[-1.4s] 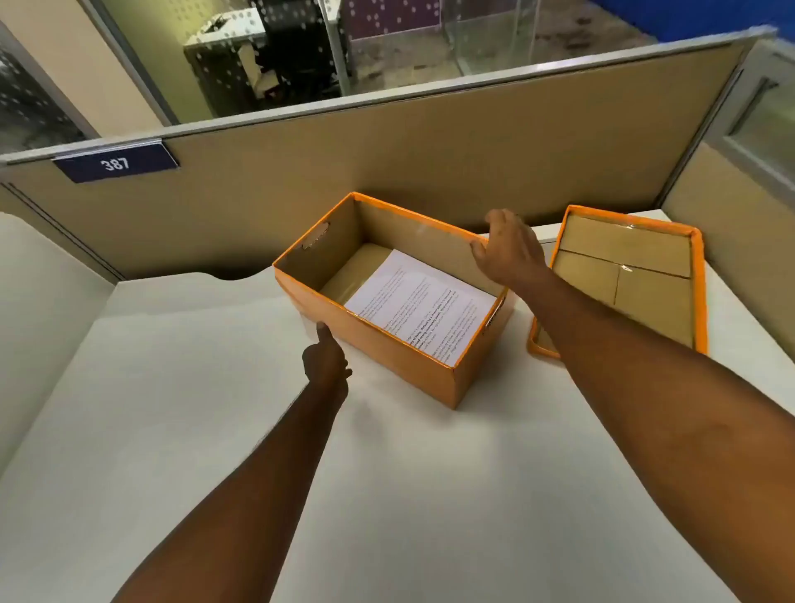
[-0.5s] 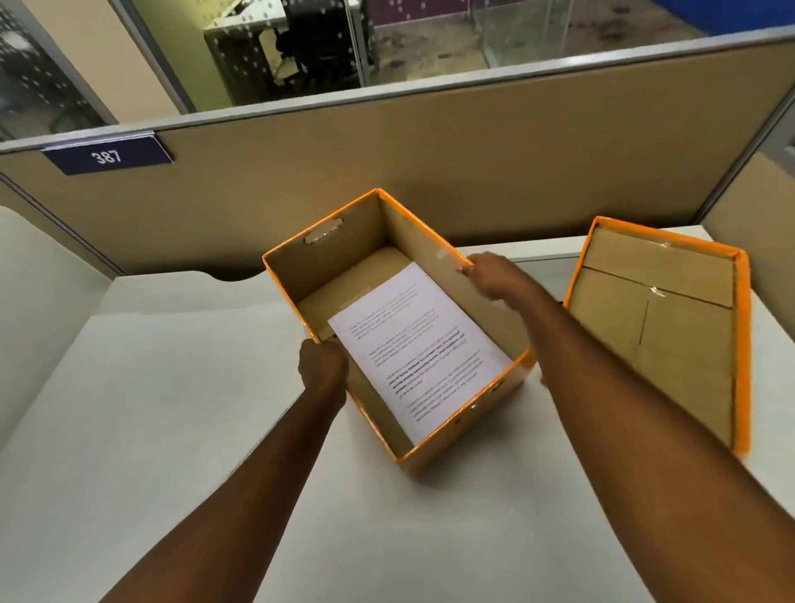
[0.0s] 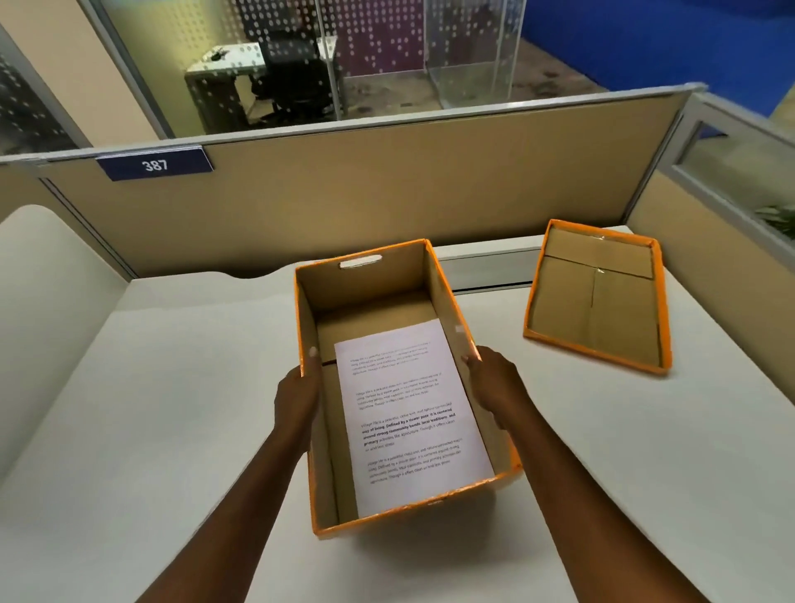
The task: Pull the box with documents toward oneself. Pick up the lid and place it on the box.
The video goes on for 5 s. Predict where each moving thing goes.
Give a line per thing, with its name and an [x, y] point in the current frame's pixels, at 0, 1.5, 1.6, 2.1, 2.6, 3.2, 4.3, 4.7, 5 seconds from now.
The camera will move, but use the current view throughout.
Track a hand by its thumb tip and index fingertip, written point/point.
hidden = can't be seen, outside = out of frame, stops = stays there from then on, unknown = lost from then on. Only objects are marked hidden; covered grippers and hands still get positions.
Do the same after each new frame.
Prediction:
orange cardboard box with documents: [397, 388] [349, 600] stops
orange box lid: [599, 293] [599, 293] [599, 293] [599, 293] [595, 292] [582, 314] [578, 288] [489, 206] [462, 300]
left hand: [311, 351]/[322, 375] [357, 426]/[340, 424] [431, 410]/[417, 403] [551, 322]/[541, 345] [542, 294]/[520, 315] [529, 303]/[520, 331] [488, 280]/[505, 308] [561, 271]/[534, 291] [427, 271]/[417, 259]
right hand: [467, 356]/[462, 360] [480, 446]/[494, 449] [507, 434]/[516, 439] [607, 338]/[621, 350] [643, 307]/[666, 312] [671, 339]/[667, 334] [632, 304]/[655, 254] [491, 379]/[528, 312] [504, 352]/[550, 305]

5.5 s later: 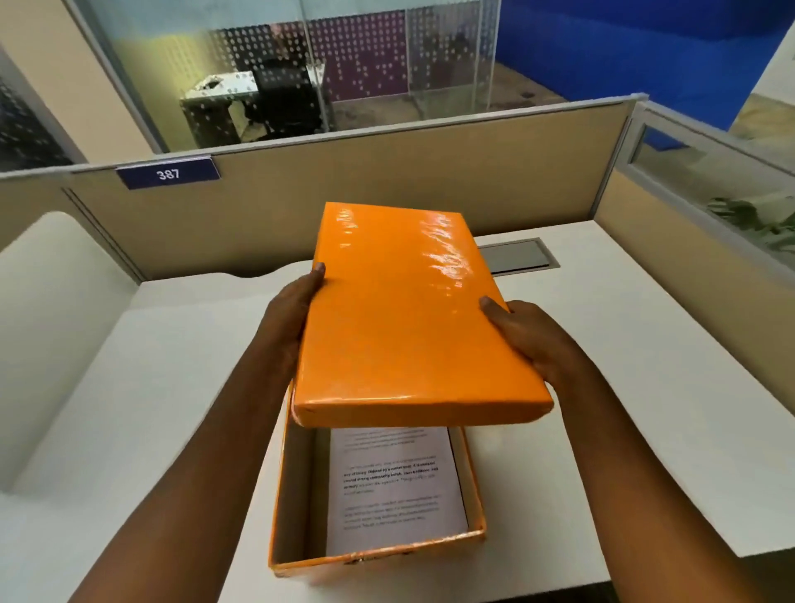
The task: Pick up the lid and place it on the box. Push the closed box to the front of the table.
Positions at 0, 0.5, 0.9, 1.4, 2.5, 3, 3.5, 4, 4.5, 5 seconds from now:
orange box lid: [407, 311] [380, 351] [375, 404] [374, 421] [375, 418] [374, 415] [375, 415] [378, 415] [379, 415] [374, 410]
left hand: [320, 267]/[323, 279] [271, 310]/[285, 328] [283, 377]/[279, 365] [280, 406]/[276, 387] [295, 400]/[288, 384] [298, 404]/[282, 386] [300, 368]/[276, 347] [328, 341]/[301, 320] [332, 343]/[302, 322] [297, 358]/[275, 355]
right hand: [481, 297]/[482, 315] [450, 315]/[458, 320] [445, 385]/[450, 372] [442, 423]/[457, 397] [439, 406]/[447, 396] [442, 408]/[448, 397] [427, 367]/[453, 337] [389, 334]/[416, 302] [389, 336]/[417, 302] [432, 339]/[449, 323]

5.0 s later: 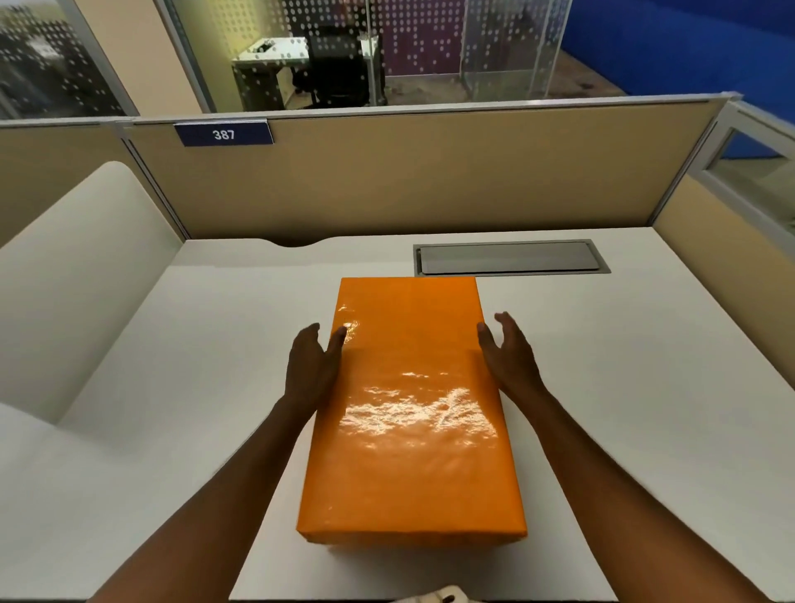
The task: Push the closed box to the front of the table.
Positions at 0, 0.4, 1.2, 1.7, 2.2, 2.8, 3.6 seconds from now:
orange cardboard box with documents: [410, 429] [409, 429] [409, 432] [323, 343] [229, 286] [194, 275] [179, 269]
orange box lid: [410, 395] [409, 398] [408, 399] [312, 301] [216, 249] [183, 242] [168, 240]
left hand: [340, 334]/[317, 328] [328, 405]/[320, 382] [310, 431]/[315, 409] [209, 318]/[227, 311] [119, 264]/[132, 266] [103, 255]/[105, 254] [93, 262]/[95, 269]
right hand: [479, 333]/[496, 319] [485, 414]/[499, 388] [498, 428]/[495, 400] [380, 330]/[388, 312] [266, 264]/[275, 255] [230, 256]/[246, 251] [205, 255]/[221, 246]

